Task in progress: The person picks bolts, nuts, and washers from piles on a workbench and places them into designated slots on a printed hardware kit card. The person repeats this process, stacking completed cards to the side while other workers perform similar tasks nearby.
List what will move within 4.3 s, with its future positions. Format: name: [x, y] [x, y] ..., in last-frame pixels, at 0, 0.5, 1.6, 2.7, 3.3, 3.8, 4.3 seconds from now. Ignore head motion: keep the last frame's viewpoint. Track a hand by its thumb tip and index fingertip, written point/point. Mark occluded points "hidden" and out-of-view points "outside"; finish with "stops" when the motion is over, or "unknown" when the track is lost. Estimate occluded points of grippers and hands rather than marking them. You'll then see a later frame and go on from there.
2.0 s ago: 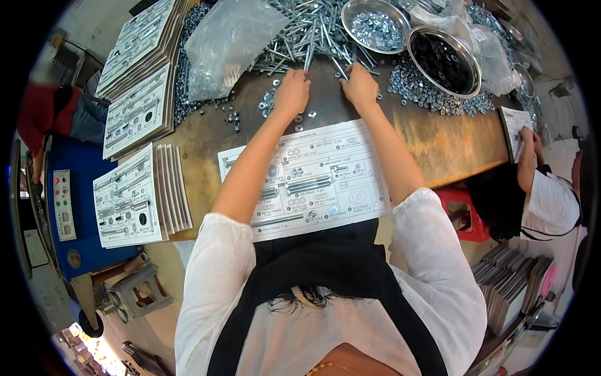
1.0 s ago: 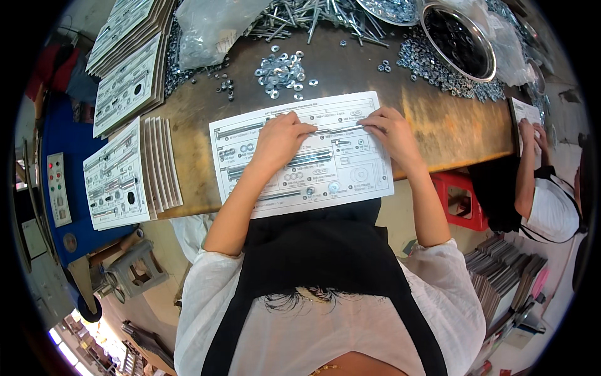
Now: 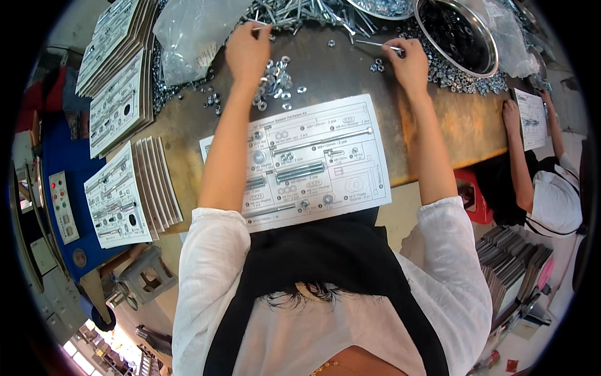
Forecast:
long silver bolt: [378, 44] [329, 113] [319, 117] stops
thick silver hex bolt: hidden hidden [347, 26] [355, 157] stops
black plastic washer: hidden hidden hidden hidden hidden [447, 32] [350, 166]
left hand: [271, 29]/[262, 31] [296, 113]/[296, 106] [304, 129]/[307, 119] [351, 171]/[352, 162] [353, 151]/[353, 144] [331, 144]/[331, 138] [345, 185]/[346, 172]
right hand: [384, 47]/[387, 44] [353, 112]/[353, 106] [347, 23]/[360, 32] [368, 178]/[378, 177] [443, 40]/[449, 32] [446, 36]/[451, 33] [344, 189]/[352, 172]

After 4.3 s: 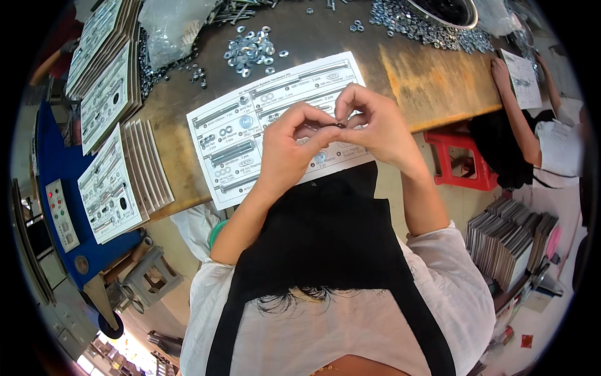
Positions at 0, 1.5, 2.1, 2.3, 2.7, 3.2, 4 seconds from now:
black plastic washer: [340, 125] [346, 139] stops
pair of small lock nuts: hidden hidden hidden [208, 70] [207, 83] [213, 82] [269, 94]
few small lock nuts: hidden hidden [191, 83] [186, 90] [188, 90] [183, 91] [171, 101]
left hand: [334, 130]/[333, 118] [209, 67]/[211, 66] [204, 81]/[199, 81] [201, 92]/[198, 87] [201, 86]/[199, 87] [190, 90]/[195, 88] [173, 95]/[185, 88]
right hand: [333, 136]/[339, 117] [282, 45]/[282, 42] [217, 65]/[209, 64] [213, 69]/[209, 67] [212, 86]/[213, 82] [214, 92]/[213, 81] [276, 97]/[274, 91]

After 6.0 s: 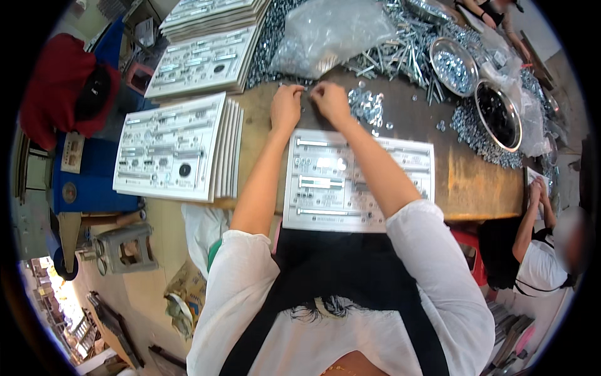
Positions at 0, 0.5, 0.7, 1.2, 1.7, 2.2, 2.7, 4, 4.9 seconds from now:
few small lock nuts: [313, 92] [297, 108] [320, 112] [356, 199] [358, 199] [352, 199] [352, 199] [352, 199] hidden
few silver flat washers: hidden hidden hidden hidden hidden [358, 112] [351, 121] [364, 133] [389, 181]
few silver flat washers: hidden hidden hidden hidden hidden [379, 123] [369, 132] [376, 131] [392, 182]
left hand: [301, 92]/[302, 90] [299, 89]/[293, 88] [315, 123]/[310, 120] [347, 203]/[345, 199] [351, 197]/[349, 191] [360, 121]/[356, 116] [354, 123]/[350, 118] [361, 135]/[361, 133] [385, 186]/[389, 176]
right hand: [315, 93]/[317, 92] [296, 116]/[298, 109] [321, 120]/[323, 113] [360, 205]/[361, 197] [368, 191]/[368, 184] [379, 125]/[383, 124] [370, 133]/[374, 133] [381, 132]/[378, 127] [394, 181]/[389, 165]

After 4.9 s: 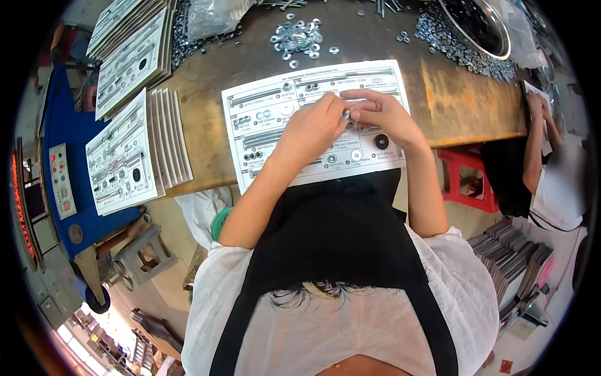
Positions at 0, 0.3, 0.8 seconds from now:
few silver flat washers: [346, 115] [345, 139] [340, 138]
few silver flat washers: [351, 115] [366, 108] [357, 85]
left hand: [342, 121]/[343, 109] [342, 146]/[343, 136] [338, 138]/[334, 127]
right hand: [351, 113]/[343, 96] [372, 114]/[365, 101] [361, 90]/[356, 80]

